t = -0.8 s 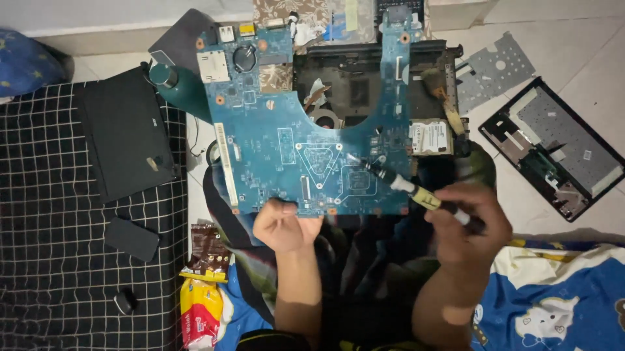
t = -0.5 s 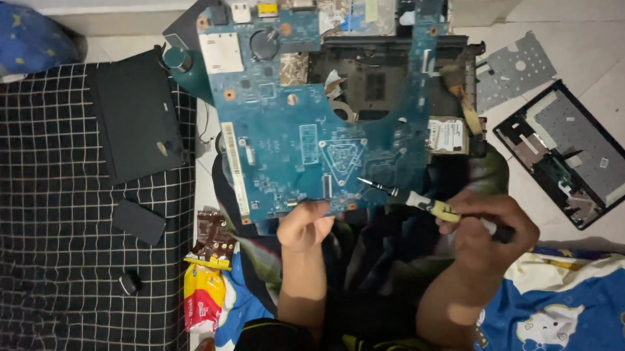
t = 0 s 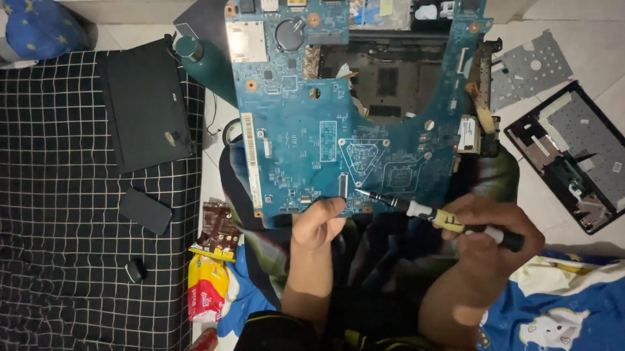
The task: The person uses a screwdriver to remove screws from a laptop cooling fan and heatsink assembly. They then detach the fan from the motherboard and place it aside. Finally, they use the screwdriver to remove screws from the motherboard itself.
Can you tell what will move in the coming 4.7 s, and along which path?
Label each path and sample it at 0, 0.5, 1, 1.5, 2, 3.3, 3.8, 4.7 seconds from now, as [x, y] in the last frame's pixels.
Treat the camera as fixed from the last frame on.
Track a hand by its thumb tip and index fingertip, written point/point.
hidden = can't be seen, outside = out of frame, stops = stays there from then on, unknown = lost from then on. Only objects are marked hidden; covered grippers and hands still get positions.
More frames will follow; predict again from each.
blue laptop motherboard: [342, 125] [339, 124] [340, 124] [347, 126] [349, 126] [356, 122] [372, 115] [384, 117]
black and white screwdriver with yellow label: [439, 217] [447, 215] [434, 226] [435, 217] [437, 216] [438, 222] [439, 218] [412, 227]
left hand: [333, 208]/[320, 213] [333, 206]/[326, 206] [331, 216]/[318, 213] [337, 216]/[324, 214] [338, 215]/[325, 218] [342, 207]/[334, 229] [352, 197]/[348, 170] [356, 209]/[348, 225]
right hand: [472, 230]/[464, 213] [477, 241]/[473, 220] [468, 248]/[466, 226] [464, 242]/[462, 220] [467, 245]/[464, 219] [469, 259]/[471, 228] [466, 259]/[468, 224] [464, 319]/[451, 252]

